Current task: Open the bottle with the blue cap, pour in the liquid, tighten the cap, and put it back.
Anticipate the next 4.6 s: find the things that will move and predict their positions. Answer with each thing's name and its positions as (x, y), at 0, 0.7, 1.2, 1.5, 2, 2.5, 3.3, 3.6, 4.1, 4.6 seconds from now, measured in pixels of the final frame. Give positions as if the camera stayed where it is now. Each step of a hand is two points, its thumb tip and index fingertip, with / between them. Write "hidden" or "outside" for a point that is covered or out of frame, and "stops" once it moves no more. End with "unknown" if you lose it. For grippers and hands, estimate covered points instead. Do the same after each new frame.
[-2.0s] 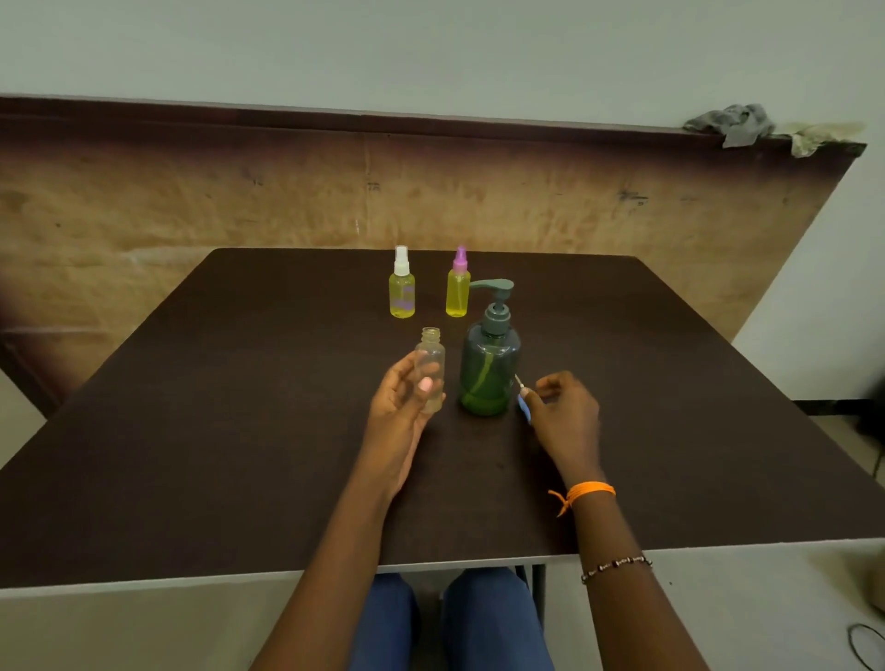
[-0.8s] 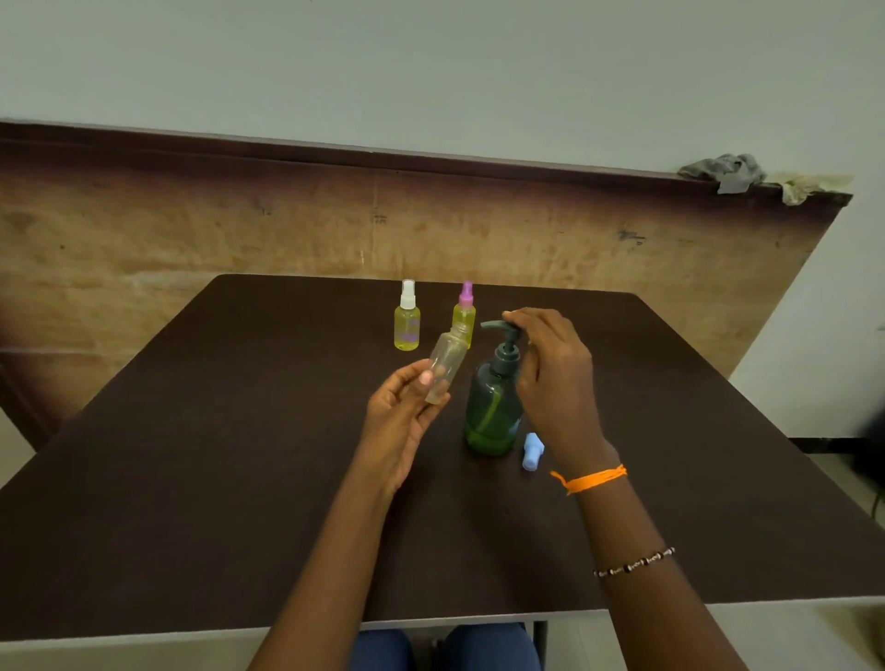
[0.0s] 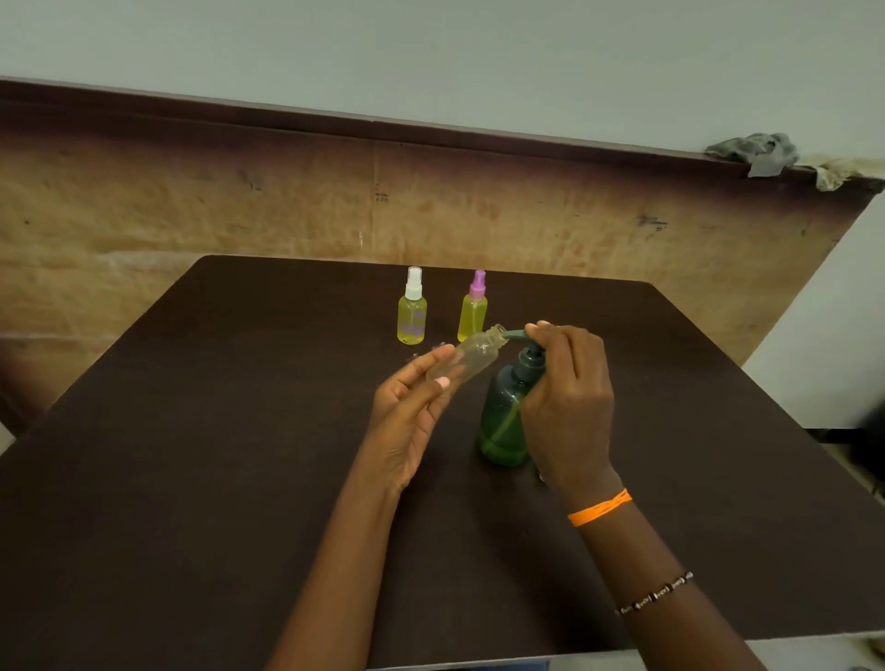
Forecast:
left hand: (447, 380)/(451, 348) (445, 364)/(447, 341) (439, 356)/(434, 337) (443, 362)/(439, 342) (445, 363)/(436, 345) (445, 365)/(437, 349) (442, 367)/(436, 350) stops

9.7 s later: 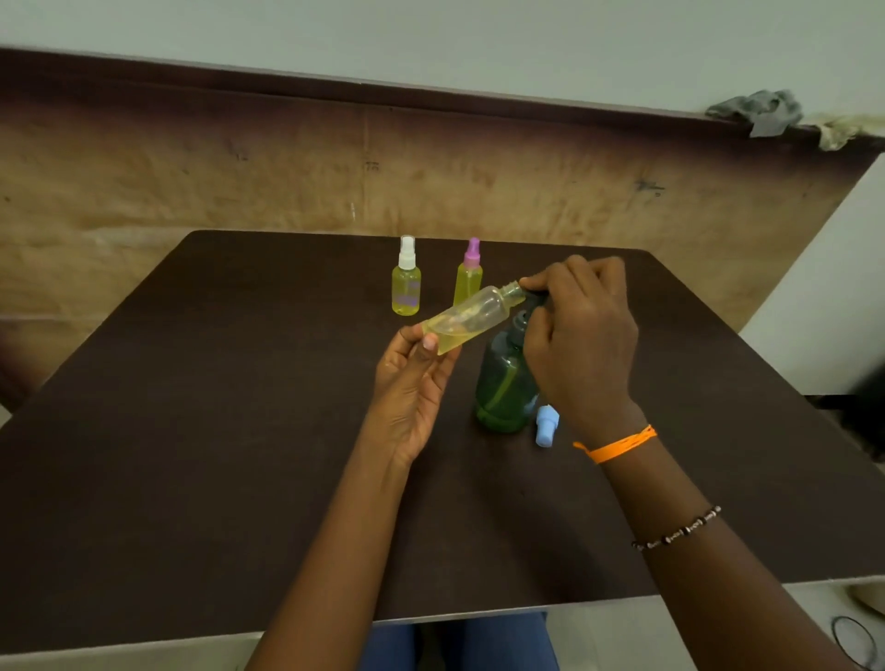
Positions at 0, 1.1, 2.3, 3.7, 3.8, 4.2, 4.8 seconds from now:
right hand: (552, 300)/(531, 288) (555, 297)/(532, 289) (548, 338)/(529, 289) (556, 321)/(530, 287) (553, 329)/(528, 288) (550, 322)/(528, 287) (553, 312)/(531, 291)

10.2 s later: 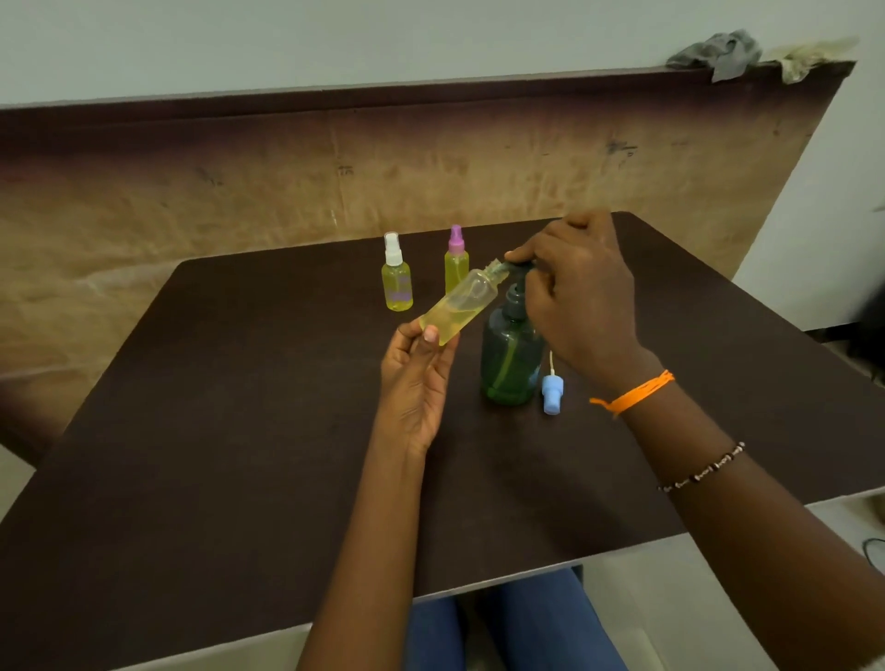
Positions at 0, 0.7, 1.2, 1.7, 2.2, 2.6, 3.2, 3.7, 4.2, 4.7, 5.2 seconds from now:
right hand: (540, 262)/(515, 257) (544, 300)/(522, 263) (533, 300)/(516, 260) (532, 303)/(513, 262) (543, 288)/(514, 263) (531, 266)/(509, 262) (526, 279)/(503, 265) (534, 277)/(509, 259) (531, 266)/(506, 261) (532, 269)/(509, 260) (534, 261)/(513, 259)

